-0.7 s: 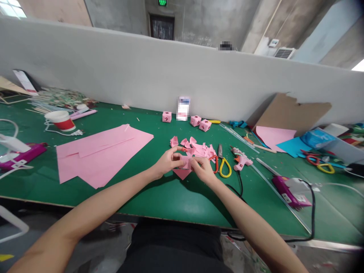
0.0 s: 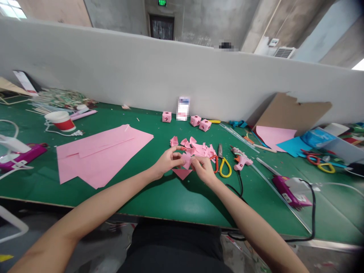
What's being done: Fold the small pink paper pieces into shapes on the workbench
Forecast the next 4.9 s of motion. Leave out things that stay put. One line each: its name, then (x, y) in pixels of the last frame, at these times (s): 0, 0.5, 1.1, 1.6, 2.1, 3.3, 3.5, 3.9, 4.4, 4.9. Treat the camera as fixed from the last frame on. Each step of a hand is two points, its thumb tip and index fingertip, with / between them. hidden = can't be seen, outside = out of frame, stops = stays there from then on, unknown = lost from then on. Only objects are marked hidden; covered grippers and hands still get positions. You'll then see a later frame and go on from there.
small pink folded paper piece: (187, 161) (184, 159) (185, 160) (186, 162) (186, 162) (181, 155) (183, 155) (186, 153) (186, 153) (189, 154)
left hand: (188, 160)/(186, 151) (187, 159)/(185, 149) (188, 160)/(185, 151) (188, 162)/(186, 152) (189, 162)/(187, 153) (183, 156)/(179, 149) (185, 157)/(182, 149) (189, 152)/(184, 146) (184, 147)/(183, 146) (187, 153)/(184, 147)

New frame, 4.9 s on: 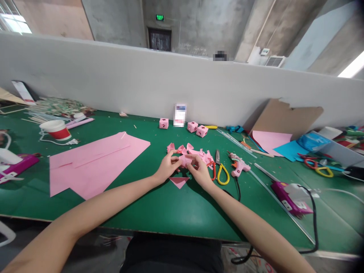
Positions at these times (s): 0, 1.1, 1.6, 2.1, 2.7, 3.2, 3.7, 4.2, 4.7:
right hand: (187, 163)/(186, 156) (186, 162)/(187, 165) (184, 164)/(184, 170) (184, 165)/(189, 170) (185, 163)/(186, 158) (189, 159)/(187, 163) (186, 164)/(188, 164) (186, 161)/(187, 163) (190, 158)/(190, 162)

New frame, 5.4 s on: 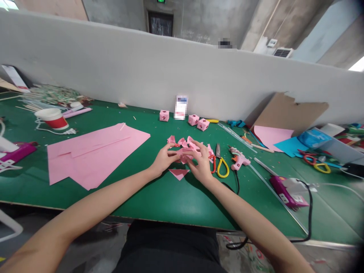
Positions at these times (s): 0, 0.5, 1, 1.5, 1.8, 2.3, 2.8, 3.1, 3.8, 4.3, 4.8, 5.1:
left hand: (184, 155)/(179, 146) (184, 155)/(180, 146) (183, 156)/(178, 144) (182, 156)/(177, 143) (183, 155)/(176, 140) (181, 154)/(176, 141) (183, 154)/(176, 141) (182, 154)/(176, 141) (182, 154)/(176, 143) stops

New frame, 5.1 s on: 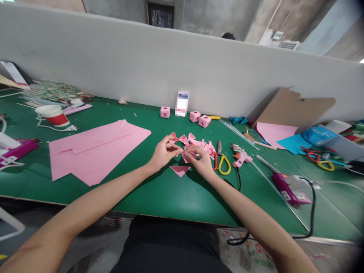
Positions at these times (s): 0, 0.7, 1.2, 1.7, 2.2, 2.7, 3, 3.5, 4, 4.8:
left hand: (183, 151)/(177, 141) (184, 152)/(179, 142) (184, 154)/(182, 144) (184, 152)/(180, 143) (183, 150)/(178, 141) (181, 151)/(178, 143) (182, 151)/(181, 144) stops
right hand: (185, 154)/(185, 154) (185, 153)/(185, 154) (186, 153)/(186, 154) (189, 150)/(189, 145) (191, 149)/(191, 145) (187, 154)/(187, 148) (188, 153)/(187, 149) (186, 153)/(184, 153) (185, 154)/(185, 154) (184, 156)/(185, 156)

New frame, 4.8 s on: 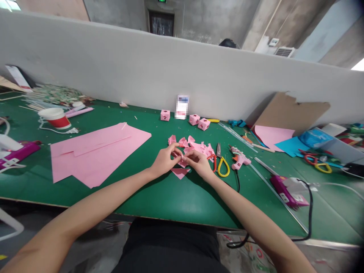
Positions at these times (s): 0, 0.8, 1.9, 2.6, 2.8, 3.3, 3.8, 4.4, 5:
small pink folded paper piece: (183, 160) (184, 158) (183, 159) (182, 160) (183, 157) (184, 154) (185, 154) stops
right hand: (183, 158)/(184, 158) (186, 156)/(185, 155) (184, 158)/(183, 157) (184, 159)/(182, 157) (188, 156)/(184, 151) (181, 159)/(181, 157) (184, 155)/(184, 157) (185, 157)/(185, 160) (185, 158)/(183, 157)

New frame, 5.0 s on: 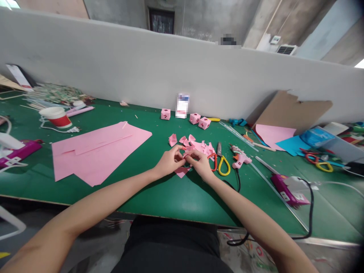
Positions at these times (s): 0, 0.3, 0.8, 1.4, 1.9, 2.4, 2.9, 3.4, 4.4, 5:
left hand: (187, 161)/(186, 151) (186, 162)/(187, 151) (184, 156)/(185, 152) (183, 155)/(183, 149) (183, 155)/(184, 147) (184, 156)/(185, 148) (183, 156)/(185, 147) (184, 156)/(186, 148) (183, 155)/(184, 146) (181, 155)/(183, 146)

